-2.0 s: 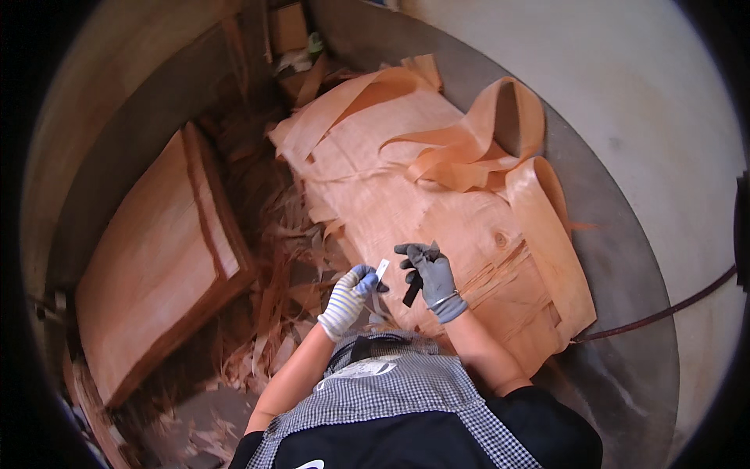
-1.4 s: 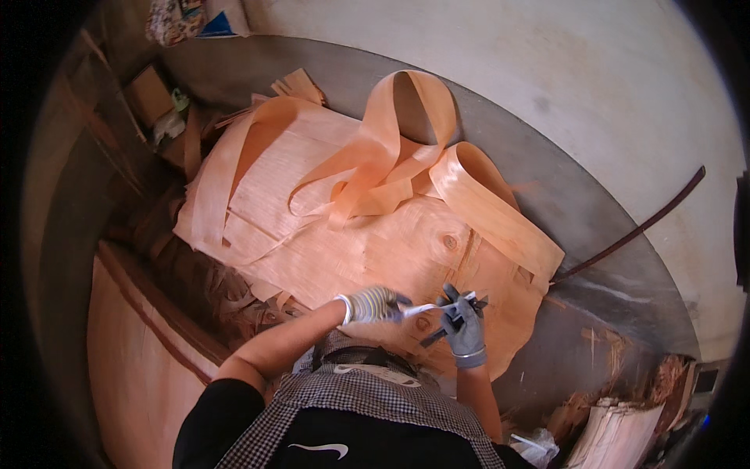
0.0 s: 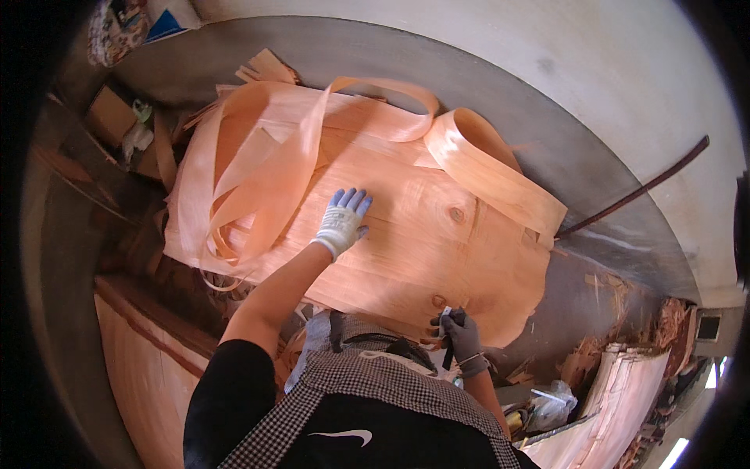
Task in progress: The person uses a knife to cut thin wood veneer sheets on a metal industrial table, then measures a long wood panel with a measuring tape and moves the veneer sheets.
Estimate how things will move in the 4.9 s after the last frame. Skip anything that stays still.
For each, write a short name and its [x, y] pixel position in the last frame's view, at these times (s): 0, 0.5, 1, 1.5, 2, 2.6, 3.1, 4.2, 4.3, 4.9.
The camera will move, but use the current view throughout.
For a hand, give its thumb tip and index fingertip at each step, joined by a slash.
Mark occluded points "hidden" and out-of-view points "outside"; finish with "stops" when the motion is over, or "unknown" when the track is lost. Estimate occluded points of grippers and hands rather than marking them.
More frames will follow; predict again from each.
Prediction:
black utility knife: [451, 342] [455, 365] [456, 393] [376, 460] outside outside outside outside outside outside
short white tape strip: [444, 320] hidden hidden hidden hidden outside outside outside outside outside
long narrow veneer strip with a knot: [381, 199] [380, 236] [500, 216] [575, 282] outside outside outside outside stops
left hand: [364, 228]/[369, 198] [351, 237]/[345, 232] [486, 248]/[488, 234] [655, 361]/[668, 342] unknown
right hand: [446, 316]/[443, 316] [456, 337]/[451, 336] [474, 367]/[471, 368] [401, 454]/[399, 452] outside outside outside outside outside outside

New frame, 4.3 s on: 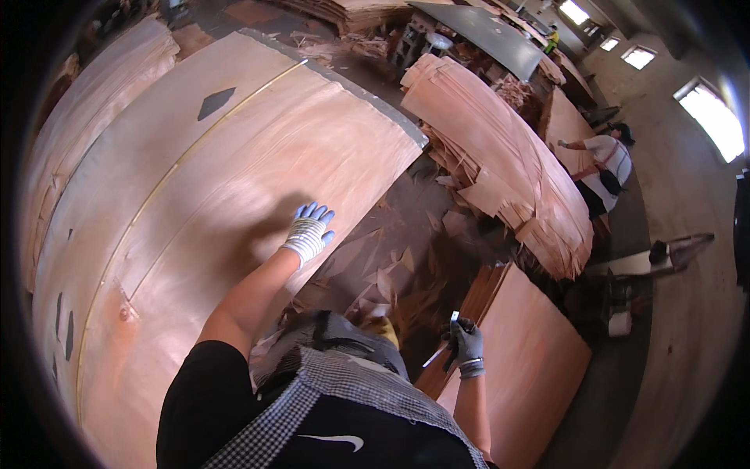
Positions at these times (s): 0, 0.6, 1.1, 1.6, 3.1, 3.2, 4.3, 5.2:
black utility knife: [452, 349] [404, 177] [395, 200] hidden [276, 385] [278, 385] [187, 344] [119, 297]
short white tape strip: [439, 351] [412, 198] [320, 286] [227, 377] outside outside outside [158, 431]
long narrow veneer strip with a knot: [112, 369] [112, 369] [112, 369] [112, 369] [100, 431] stops
large veneer sheet with holes: [199, 217] [199, 217] [199, 217] [199, 217] [106, 381] [106, 379] [104, 349] [201, 229]
long yellow measuring stick: [149, 199] [149, 199] [149, 199] [149, 199] [149, 199] [149, 199] [149, 199] [132, 323]
left hand: [331, 234]/[330, 214] [393, 190]/[392, 171] [355, 180]/[351, 170] [187, 400]/[194, 411] [165, 468]/[163, 460] [168, 468]/[166, 460] [149, 440]/[133, 445] [128, 390]/[113, 395]
right hand: [454, 322]/[453, 320] [398, 177]/[399, 184] [393, 199]/[392, 202] [347, 285]/[346, 287] [244, 358]/[243, 352] [248, 359]/[247, 353] [188, 348]/[186, 341] [116, 293]/[117, 292]

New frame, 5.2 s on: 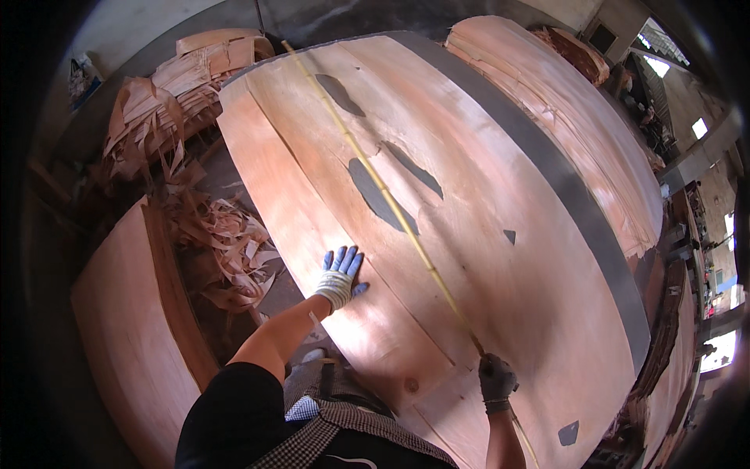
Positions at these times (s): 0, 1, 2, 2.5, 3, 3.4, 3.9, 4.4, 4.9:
black utility knife: [483, 361] [451, 333] outside outside outside outside [558, 444] [536, 409] [529, 448]
short white tape strip: [314, 319] [293, 327] [314, 359] [440, 401] [456, 394] [467, 461] outside [489, 453] outside
long narrow veneer strip with a knot: [316, 234] [316, 234] [407, 424] [473, 457] [489, 431] [506, 420] [504, 404] stops
long yellow measuring stick: [416, 244] [554, 214] stops
left hand: [366, 287]/[360, 254] [346, 292]/[343, 258] [425, 370]/[440, 376] [492, 414]/[500, 412] [506, 387]/[501, 382] [517, 437]/[531, 426] [536, 438]/[545, 430] [528, 406]/[540, 396] [548, 435]/[557, 426]
right hand: [488, 358]/[488, 360] [450, 331]/[458, 324] outside outside outside [566, 459]/[566, 458] [564, 444]/[565, 442] [536, 417]/[536, 413] [529, 452]/[531, 447]

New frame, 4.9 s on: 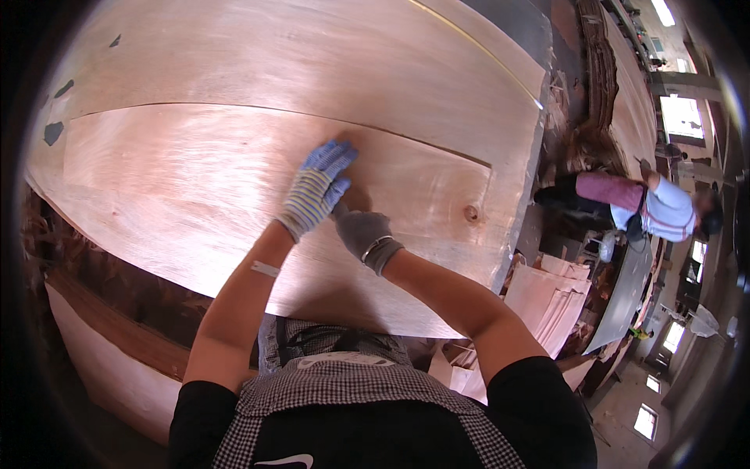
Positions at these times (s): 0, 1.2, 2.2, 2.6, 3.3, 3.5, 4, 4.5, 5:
black utility knife: [339, 213] [367, 136] [503, 221] [465, 388] [308, 291] [335, 294] [466, 283] [470, 208] [493, 220]
short white tape strip: [266, 270] [298, 272] [290, 262] [277, 251] [298, 290] [344, 293] [458, 274] [444, 237] hidden
long narrow veneer strip with a knot: [270, 162] [270, 162] [257, 164] [223, 179] [207, 206] stops
left hand: [329, 174]/[332, 147] [359, 191]/[357, 160] [353, 185]/[354, 161] [351, 208]/[355, 186] [392, 193]/[390, 180] [416, 199]/[409, 187] [422, 192]/[426, 182] [448, 207]/[463, 195] [440, 207]/[449, 195]
right hand: [344, 220]/[346, 210] [375, 143]/[377, 135] [491, 240]/[496, 240] [452, 398]/[453, 384] [312, 297]/[305, 278] [329, 295]/[331, 287] [466, 266]/[468, 252] [459, 203]/[456, 212] [479, 218]/[476, 217]

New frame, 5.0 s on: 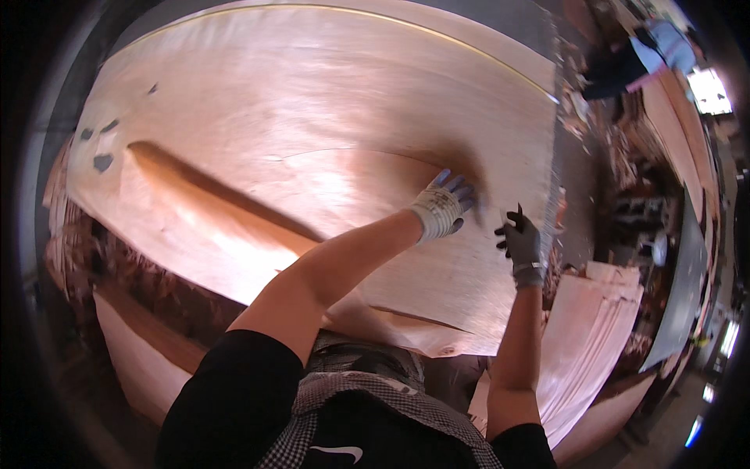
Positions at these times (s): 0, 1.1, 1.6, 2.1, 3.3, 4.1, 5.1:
black utility knife: [518, 223] [384, 173] [431, 217] [414, 303] [180, 208] hidden [197, 73]
long narrow veneer strip with a knot: [246, 234] [246, 234] [246, 234] [238, 224] [150, 189] [149, 163] [139, 109]
left hand: [458, 214]/[466, 201] [318, 169]/[322, 153] [386, 215]/[394, 200] [247, 235]/[245, 205] [119, 210]/[121, 196] [95, 186]/[99, 184] [142, 92]/[146, 84]
right hand: [502, 222]/[501, 222] [364, 155]/[369, 166] [420, 217]/[420, 228] [401, 294]/[405, 290] [175, 222]/[185, 212] [179, 332]/[184, 339] [194, 74]/[200, 72]

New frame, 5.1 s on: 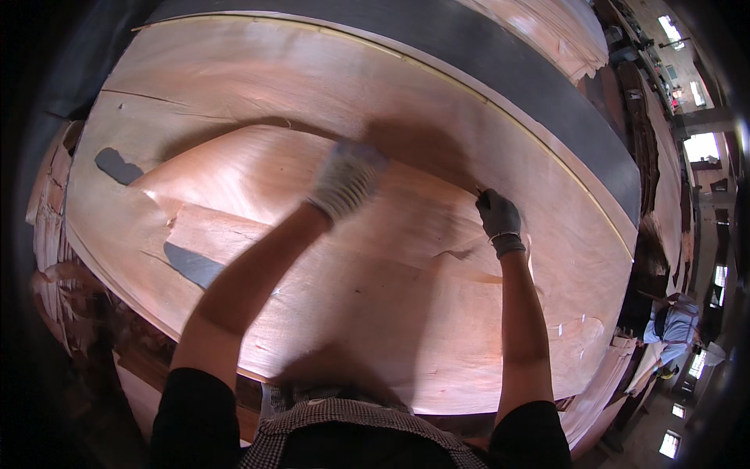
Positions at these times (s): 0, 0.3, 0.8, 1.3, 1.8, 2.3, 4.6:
black utility knife: [482, 197] [439, 212] [361, 175] [467, 225] [357, 165] [489, 249] [585, 416]
long narrow veneer strip with a knot: [328, 188] [320, 199] [323, 212] stops
left hand: [367, 171]/[373, 155] [373, 188]/[379, 169] [326, 166]/[329, 142] [407, 221]/[411, 204] [413, 220]/[414, 207] [406, 218]/[408, 206] unknown
right hand: [484, 199]/[488, 199] [446, 210]/[446, 207] [371, 188]/[371, 180] [470, 226]/[465, 223] [373, 177]/[373, 171] [494, 249]/[494, 246] [589, 407]/[598, 405]

